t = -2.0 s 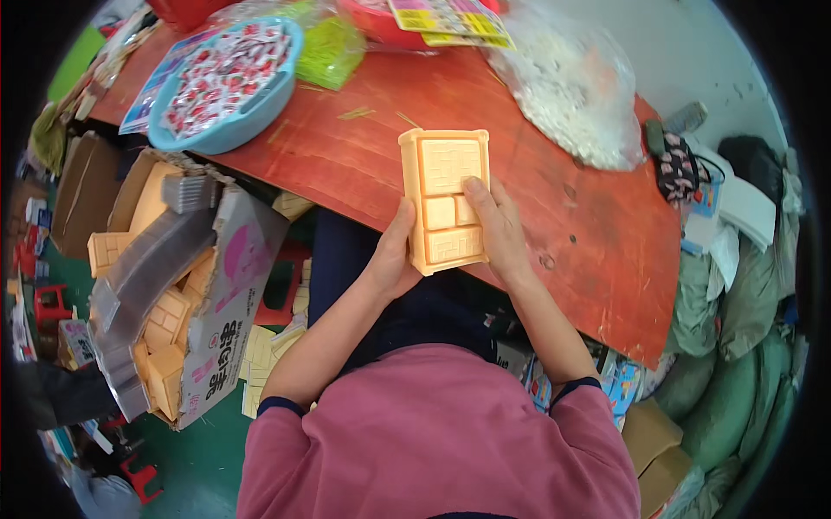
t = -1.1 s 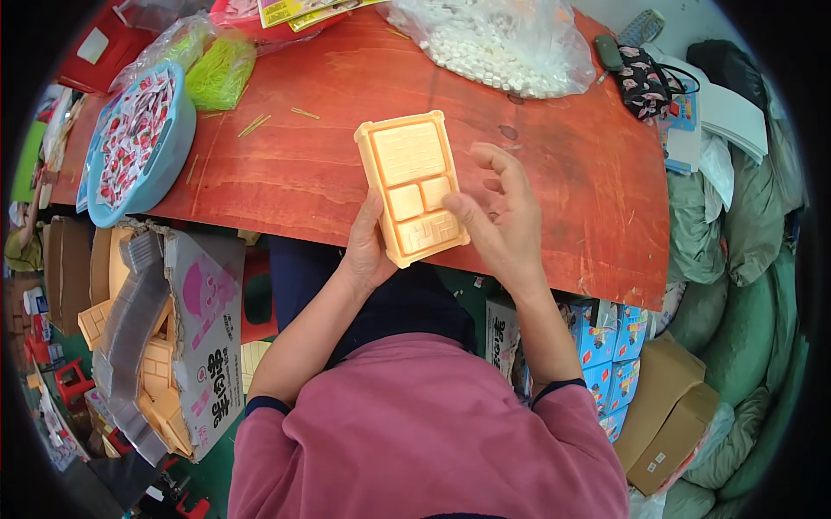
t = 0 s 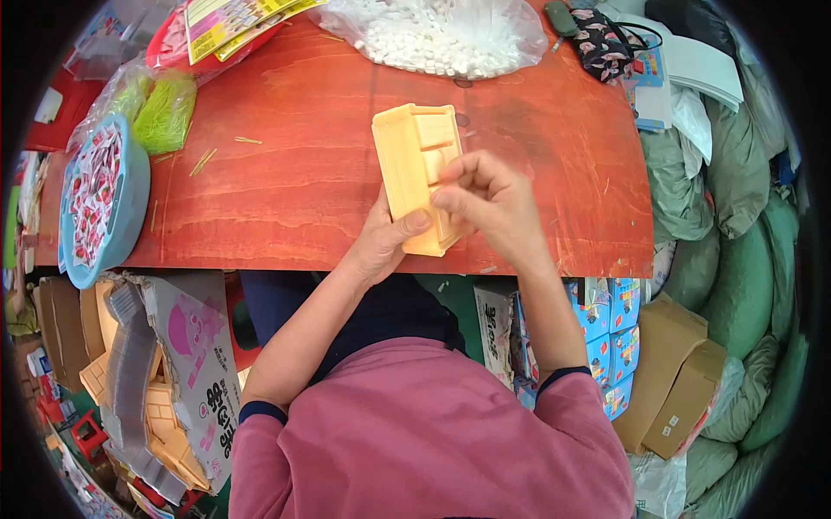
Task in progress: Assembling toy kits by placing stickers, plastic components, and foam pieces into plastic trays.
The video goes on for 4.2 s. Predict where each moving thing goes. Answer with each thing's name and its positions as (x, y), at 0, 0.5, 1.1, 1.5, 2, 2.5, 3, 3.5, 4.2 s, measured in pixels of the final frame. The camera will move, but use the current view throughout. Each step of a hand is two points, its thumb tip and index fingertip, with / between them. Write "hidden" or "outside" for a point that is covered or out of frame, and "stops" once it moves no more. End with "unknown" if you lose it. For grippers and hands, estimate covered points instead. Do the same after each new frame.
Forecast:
stack of peach plastic trays: (421, 179) (435, 168) (415, 168) (405, 171) (246, 222) (225, 213) (236, 192) (242, 177) (190, 162)
peach compartment tray: hidden hidden (526, 143) (503, 128) (268, 117) (200, 125) stops
left hand: (426, 209)/(428, 169) (457, 212)/(433, 163) (425, 202)/(414, 169) (413, 202)/(401, 172) (238, 253)/(253, 224) (214, 233)/(232, 213) (233, 209)/(250, 185) (250, 190)/(251, 163) (176, 172)/(205, 156)
right hand: (435, 190)/(446, 184) (461, 185)/(462, 183) (554, 151)/(557, 161) (498, 144)/(524, 117) (269, 131)/(289, 93) (234, 148)/(242, 136) (254, 198)/(261, 193) (265, 178)/(270, 180) (326, 54)/(337, 55)

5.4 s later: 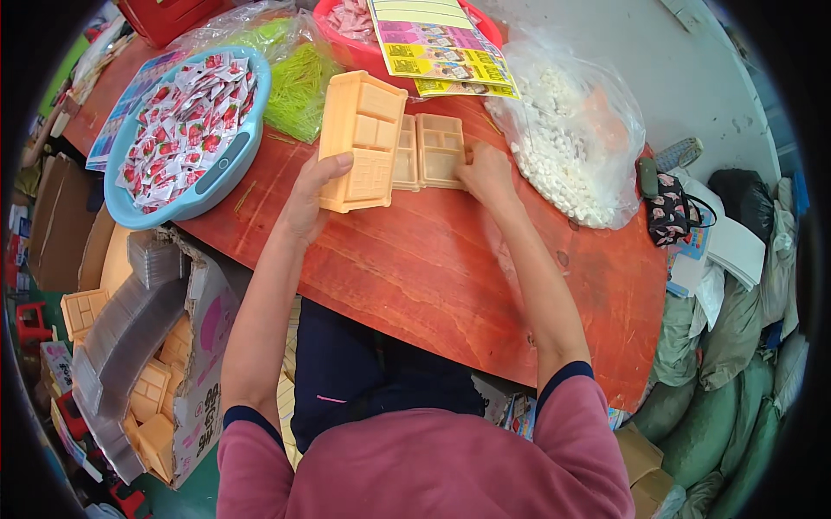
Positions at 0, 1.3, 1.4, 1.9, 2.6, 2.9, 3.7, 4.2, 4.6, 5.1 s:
stack of peach plastic trays: (360, 141) (444, 218) (419, 209) (424, 235) (485, 258) (475, 245) (459, 253) (453, 230) (442, 242) (453, 257)
peach compartment tray: hidden (484, 230) (502, 196) (486, 181) stops
peach compartment tray: hidden hidden hidden hidden hidden (525, 248) (514, 214) (511, 215) (502, 203) (505, 204)
left hand: (346, 156)/(356, 140) (458, 240)/(434, 204) (433, 226)/(418, 204) (430, 252)/(418, 230) (491, 279)/(479, 248) (494, 266)/(476, 235) (464, 265)/(451, 247) (455, 238)/(445, 223) (442, 253)/(437, 237) (450, 264)/(450, 251)
right hand: (463, 162)/(468, 155) (481, 248)/(482, 255) (521, 208)/(526, 219) (500, 219)/(500, 223) (500, 287)/(499, 282) (528, 265)/(527, 273) (528, 231)/(531, 226) (528, 227)/(529, 220) (515, 217)/(519, 203) (513, 225)/(520, 218)

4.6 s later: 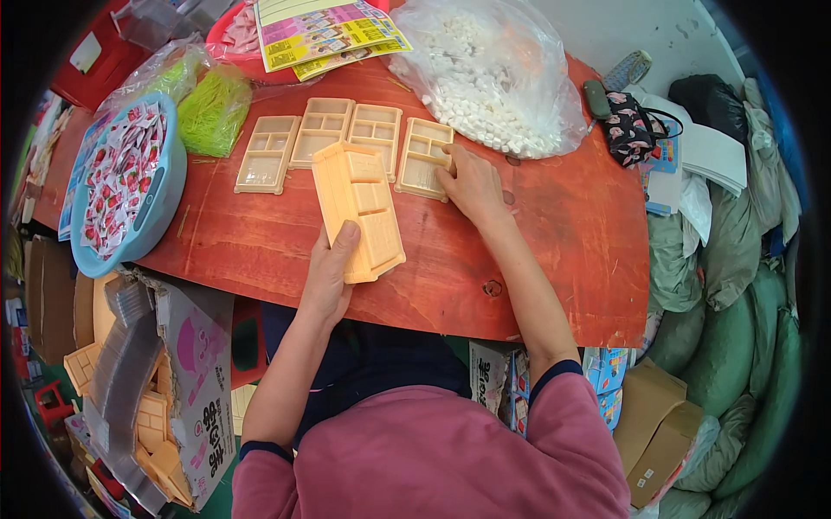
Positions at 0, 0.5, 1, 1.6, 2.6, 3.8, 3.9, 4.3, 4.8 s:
stack of peach plastic trays: (357, 211) (371, 224) (415, 236) (430, 231) (447, 245) (472, 242) (470, 243) (472, 242) (449, 233)
left hand: (352, 221)/(358, 209) (362, 231)/(373, 218) (415, 249)/(414, 224) (445, 253)/(421, 212) (452, 262)/(443, 240) (477, 255)/(473, 242) (476, 256)/(472, 243) (478, 259)/(474, 238) (460, 238)/(450, 226)
right hand: (445, 169)/(447, 154) (435, 176)/(444, 167) (437, 270)/(439, 270) (456, 264)/(457, 268) (465, 279)/(466, 276) (488, 273)/(486, 271) (487, 275)/(484, 275) (491, 277)/(488, 283) (541, 232)/(540, 240)

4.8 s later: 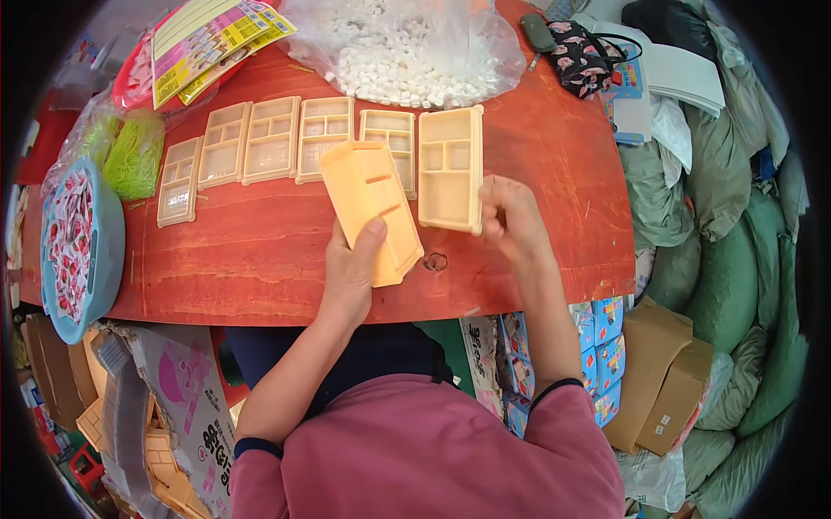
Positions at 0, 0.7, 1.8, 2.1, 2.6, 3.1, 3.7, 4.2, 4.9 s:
stack of peach plastic trays: (371, 213) (404, 221) (416, 224) (417, 218) (442, 224) (434, 223) (449, 220) (472, 226) (459, 227)
peach compartment tray: (451, 170) (442, 147) stops
left hand: (379, 217)/(376, 203) (396, 233)/(407, 215) (416, 232)/(412, 216) (414, 226)/(415, 211) (438, 235)/(442, 219) (443, 231)/(432, 215) (447, 225)/(445, 212) (481, 236)/(473, 216) (466, 234)/(456, 219)
right hand: (482, 188)/(482, 197) (425, 239)/(430, 230) (526, 169)/(537, 179) (514, 172)/(515, 177) (465, 243)/(463, 244) (561, 191)/(561, 203) (547, 185)/(546, 188) (493, 239)/(491, 237) (597, 183)/(597, 191)

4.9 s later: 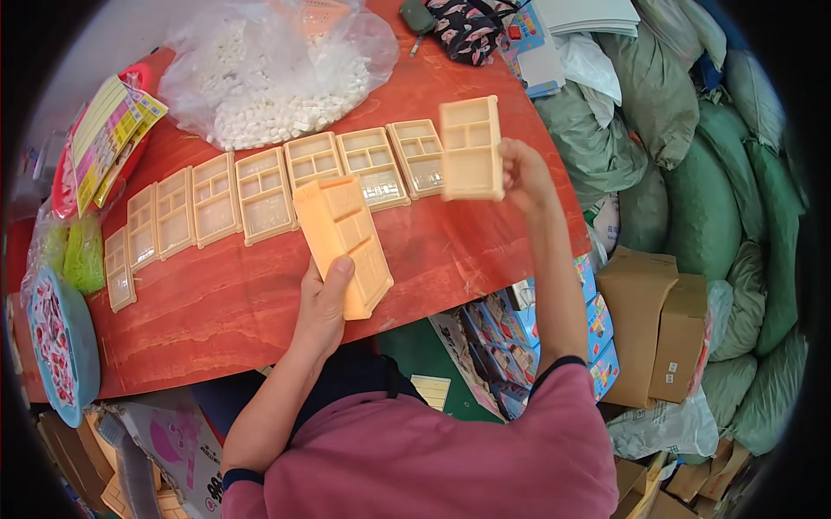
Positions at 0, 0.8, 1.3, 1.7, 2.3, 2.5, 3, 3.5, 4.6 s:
stack of peach plastic trays: (343, 247) (356, 233) (356, 242) (343, 259) (329, 267) (322, 267) (223, 291) (153, 373) (63, 382)
peach compartment tray: hidden hidden hidden (517, 138) (496, 143) (480, 147) stops
left hand: (342, 253)/(345, 238) (351, 240)/(366, 225) (365, 253)/(358, 230) (330, 270)/(345, 253) (308, 281)/(332, 264) (305, 282)/(328, 270) (209, 317)/(222, 277) (147, 404)/(142, 366) (77, 402)/(54, 387)
right hand: (496, 147)/(499, 156) (394, 233)/(395, 229) (383, 253)/(386, 251) (536, 132)/(544, 140) (522, 139)/(527, 145) (487, 134)/(492, 141) (237, 320)/(237, 308) (157, 376)/(160, 366) (96, 256)/(97, 239)

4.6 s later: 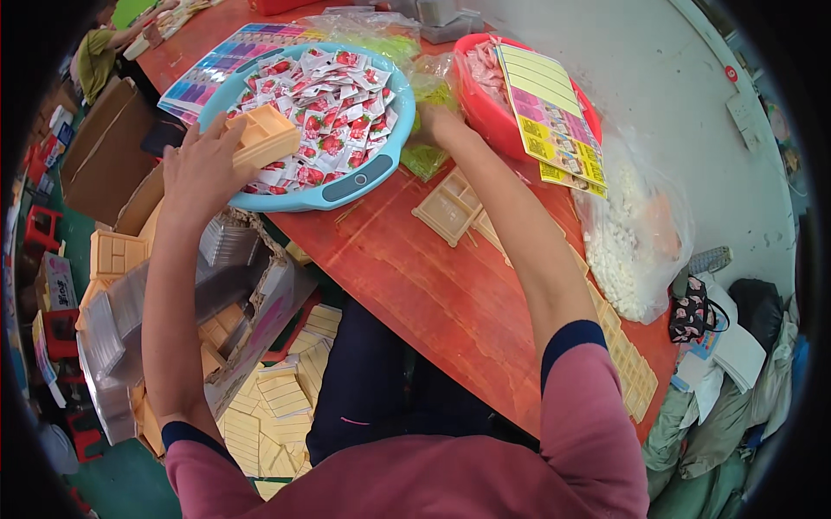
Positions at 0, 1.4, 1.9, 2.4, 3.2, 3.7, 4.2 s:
bunch of thin yellow-green sticks: hidden (482, 218) (446, 277) (443, 292) (471, 308) (477, 314) (499, 316)
left hand: (242, 174)/(237, 121) (444, 189)/(468, 181) (420, 236)/(445, 233) (424, 250)/(450, 247) (456, 266)/(483, 268) (465, 271)/(491, 274) (489, 273)/(517, 275)
right hand: (409, 133)/(422, 125) (519, 188)/(501, 176) (485, 165)/(486, 165) (517, 185)/(518, 180) (530, 186)/(536, 182) (551, 216)/(552, 212) (577, 250)/(579, 245)

